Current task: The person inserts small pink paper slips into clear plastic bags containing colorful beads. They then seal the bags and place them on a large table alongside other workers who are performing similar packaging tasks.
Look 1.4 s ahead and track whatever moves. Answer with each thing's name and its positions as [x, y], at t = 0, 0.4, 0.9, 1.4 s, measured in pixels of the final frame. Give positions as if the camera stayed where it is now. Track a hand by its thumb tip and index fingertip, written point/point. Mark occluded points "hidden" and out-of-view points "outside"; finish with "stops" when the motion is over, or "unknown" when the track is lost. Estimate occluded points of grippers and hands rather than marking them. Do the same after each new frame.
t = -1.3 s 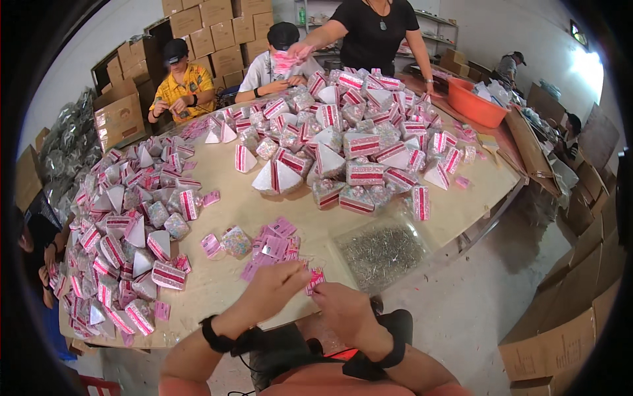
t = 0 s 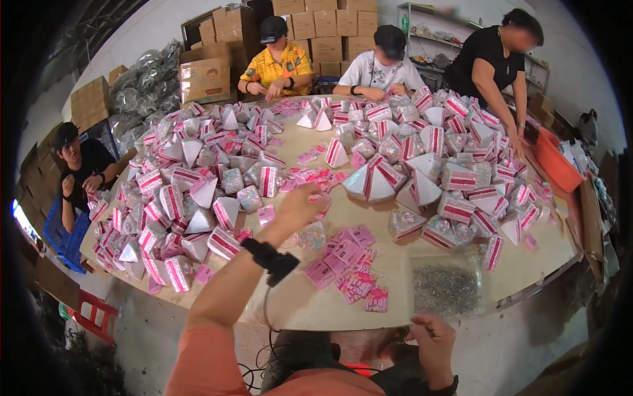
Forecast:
left hand: [329, 205]/[322, 194] [309, 203]/[303, 190] [325, 172]/[314, 156] [328, 174]/[321, 162]
right hand: [414, 328]/[412, 321] [389, 323]/[386, 317] [372, 320]/[371, 314] [372, 327]/[371, 322]

